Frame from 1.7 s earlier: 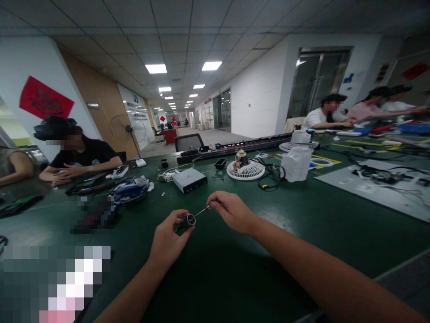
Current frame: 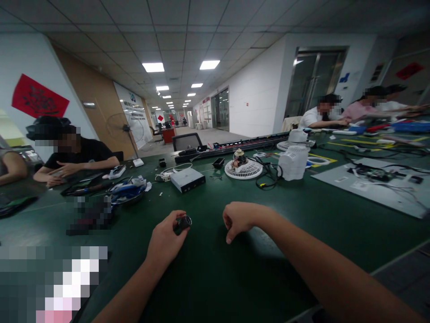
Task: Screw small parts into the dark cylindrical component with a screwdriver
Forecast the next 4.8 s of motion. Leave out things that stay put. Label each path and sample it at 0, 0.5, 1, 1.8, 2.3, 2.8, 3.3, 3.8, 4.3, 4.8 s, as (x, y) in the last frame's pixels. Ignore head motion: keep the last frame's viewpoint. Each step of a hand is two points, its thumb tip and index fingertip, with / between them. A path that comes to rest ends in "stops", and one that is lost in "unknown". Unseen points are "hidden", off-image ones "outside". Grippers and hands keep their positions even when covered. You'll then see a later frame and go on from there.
dark cylindrical component: (183, 223) (192, 229) (193, 231) (183, 218) (187, 221) (188, 223) (187, 225) (188, 226) (184, 226) (191, 226)
small screwdriver: hidden (217, 213) (217, 208) (217, 199) (208, 206) (207, 205) (208, 207) (217, 203) (229, 211) (223, 207)
small dark round insert: hidden (200, 218) (198, 227) (186, 215) (191, 219) (193, 221) (193, 222) (204, 227) (200, 224) (196, 221)
left hand: (187, 227)/(186, 214) (195, 234)/(197, 218) (198, 237)/(200, 222) (187, 223)/(181, 206) (190, 226)/(186, 210) (190, 227)/(189, 210) (190, 229)/(191, 211) (190, 229)/(191, 211) (186, 227)/(187, 212) (195, 233)/(197, 210)
right hand: (233, 245)/(235, 234) (203, 221)/(199, 219) (200, 229)/(201, 226) (215, 192)/(209, 190) (207, 204)/(205, 205) (207, 202)/(205, 204) (206, 202)/(206, 205) (212, 196)/(212, 202) (202, 231)/(203, 226) (200, 226)/(197, 226)

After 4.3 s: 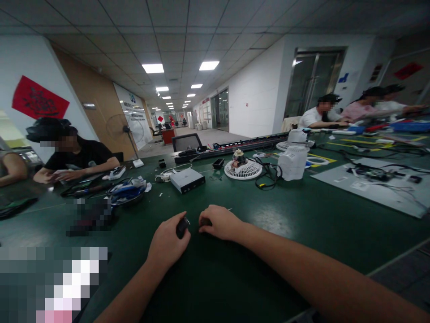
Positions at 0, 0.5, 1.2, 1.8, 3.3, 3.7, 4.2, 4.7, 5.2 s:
dark cylindrical component: (183, 227) (190, 227) (190, 221) (184, 220) (185, 221) (185, 222) (186, 227) (186, 228) (181, 225)
small screwdriver: (227, 211) (222, 208) (213, 203) (205, 206) (205, 207) (205, 209) (206, 207) (213, 206) (230, 207)
small dark round insert: (199, 225) (195, 222) (193, 219) (187, 217) (189, 218) (189, 219) (192, 217) (195, 214) (198, 211)
left hand: (185, 228)/(186, 212) (193, 233)/(196, 211) (191, 228)/(191, 206) (186, 224)/(181, 203) (187, 227)/(185, 206) (187, 227)/(186, 209) (189, 228)/(192, 216) (184, 228)/(194, 218) (181, 226)/(188, 215)
right hand: (201, 231)/(201, 226) (199, 226)/(195, 226) (210, 208)/(205, 206) (204, 205)/(202, 205) (204, 203)/(203, 206) (204, 204)/(203, 208) (204, 203)/(204, 207) (207, 207)/(202, 208) (201, 228)/(195, 214)

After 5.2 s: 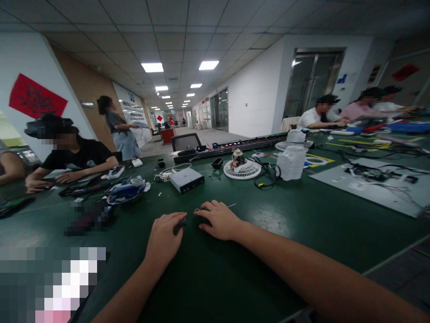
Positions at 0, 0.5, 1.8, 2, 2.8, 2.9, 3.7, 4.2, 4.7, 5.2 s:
dark cylindrical component: (180, 224) (180, 225) (190, 223) (192, 224) (195, 233) (195, 232) (197, 234) (195, 229) (182, 223) (185, 225)
small screwdriver: (229, 206) (229, 203) (224, 200) (224, 199) hidden hidden hidden hidden (212, 196) (204, 205)
small dark round insert: (197, 211) hidden (194, 219) (197, 222) (201, 230) (199, 230) (201, 229) (198, 225) (186, 218) (190, 220)
left hand: (180, 225)/(187, 214) (181, 226)/(186, 215) (190, 230)/(193, 210) (193, 232)/(195, 211) (196, 238)/(202, 222) (195, 238)/(201, 222) (197, 237)/(202, 225) (194, 234)/(200, 219) (186, 226)/(183, 206) (188, 227)/(188, 208)
right hand: (200, 227)/(195, 214) (200, 218)/(194, 207) (197, 220)/(192, 218) (197, 223)/(196, 222) (200, 233)/(200, 225) (199, 232)/(199, 225) (200, 229)/(199, 226) (200, 225)/(201, 219) (212, 187)/(210, 187) (205, 199)/(204, 201)

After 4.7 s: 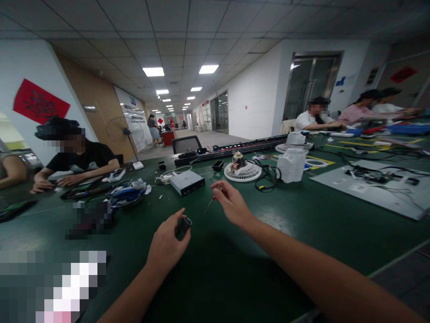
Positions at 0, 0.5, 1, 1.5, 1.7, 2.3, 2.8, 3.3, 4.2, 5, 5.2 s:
dark cylindrical component: (183, 226) (186, 228) (186, 226) (185, 229) (183, 229) (188, 224) (192, 227) (195, 230) (182, 223) (184, 226) (182, 227)
small screwdriver: (213, 199) (205, 208) (206, 208) (219, 198) (224, 200) (235, 205) (227, 204) (221, 203) (209, 201) (212, 203) (218, 202)
small dark round insert: (187, 222) (191, 224) (191, 223) (209, 219) (209, 219) (203, 220) (197, 222) (200, 223) (187, 218) (200, 211) (203, 210)
left hand: (187, 229)/(184, 209) (190, 230)/(189, 211) (189, 231)/(189, 212) (188, 231)/(189, 212) (185, 231)/(187, 214) (187, 228)/(191, 214) (193, 234)/(197, 217) (191, 235)/(198, 222) (187, 226)/(186, 215) stops
right hand: (213, 190)/(211, 190) (206, 202)/(205, 204) (205, 205)/(204, 206) (213, 199)/(210, 202) (213, 206)/(204, 206) (209, 226)/(212, 221) (200, 225)/(199, 223) (200, 227)/(202, 221) (213, 192)/(208, 196) (213, 195)/(211, 200) (216, 195)/(212, 196)

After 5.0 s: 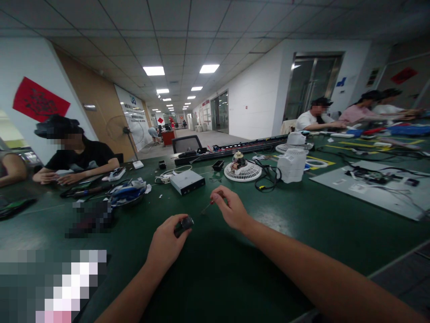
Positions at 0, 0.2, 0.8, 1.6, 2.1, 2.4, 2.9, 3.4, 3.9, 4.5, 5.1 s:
dark cylindrical component: (183, 225) (182, 226) (185, 227) (190, 226) (191, 230) (194, 234) (191, 234) (186, 230) stops
small screwdriver: (212, 202) (218, 201) (233, 200) (224, 203) (223, 202) (221, 202) (217, 201) (213, 201) (206, 208) stops
small dark round insert: (200, 210) (203, 209) (200, 214) (195, 222) (198, 224) (202, 227) (196, 227) (191, 225) (191, 224) hidden hidden
left hand: (187, 229)/(188, 217) (185, 229)/(186, 218) (179, 230)/(185, 219) (190, 233)/(193, 225) (196, 236)/(197, 227) (198, 241)/(200, 233) (197, 241)/(200, 231) (190, 233)/(191, 226) stops
right hand: (213, 194)/(211, 199) (216, 194)/(212, 196) (208, 215)/(205, 215) (198, 229)/(194, 225) (201, 227)/(198, 226) (204, 228)/(205, 224) (199, 230)/(200, 224) (208, 203)/(200, 197) (206, 204)/(205, 207) (208, 197)/(208, 203) (208, 196)/(208, 201)

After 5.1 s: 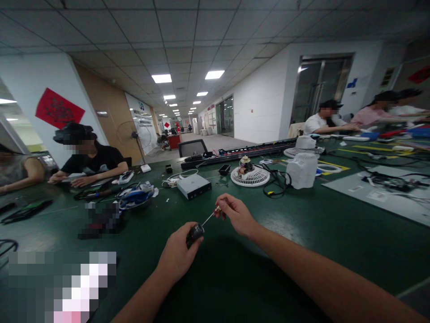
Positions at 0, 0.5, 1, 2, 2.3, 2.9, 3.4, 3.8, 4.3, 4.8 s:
small screwdriver: (215, 212) (216, 214) (214, 211) (216, 215) (224, 212) (238, 208) (230, 209) (231, 208) (234, 210) (235, 215)
small dark round insert: hidden hidden hidden (218, 226) (219, 225) (222, 223) (203, 230) (204, 232) stops
left hand: (201, 238)/(201, 229) (202, 238)/(202, 228) (197, 233)/(198, 226) (197, 239)/(198, 228) (196, 240)/(196, 229) (196, 239)/(198, 229) (201, 240)/(203, 228) (202, 243)/(205, 231) (203, 246)/(206, 231) (201, 242)/(205, 228)
right hand: (217, 201)/(216, 207) (218, 202)/(217, 208) (216, 202)/(211, 208) (216, 210)/(215, 214) (223, 203)/(218, 204) (211, 233)/(213, 227) (207, 234)/(202, 233) (207, 233)/(204, 234) (211, 234)/(212, 235) (207, 234)/(210, 233)

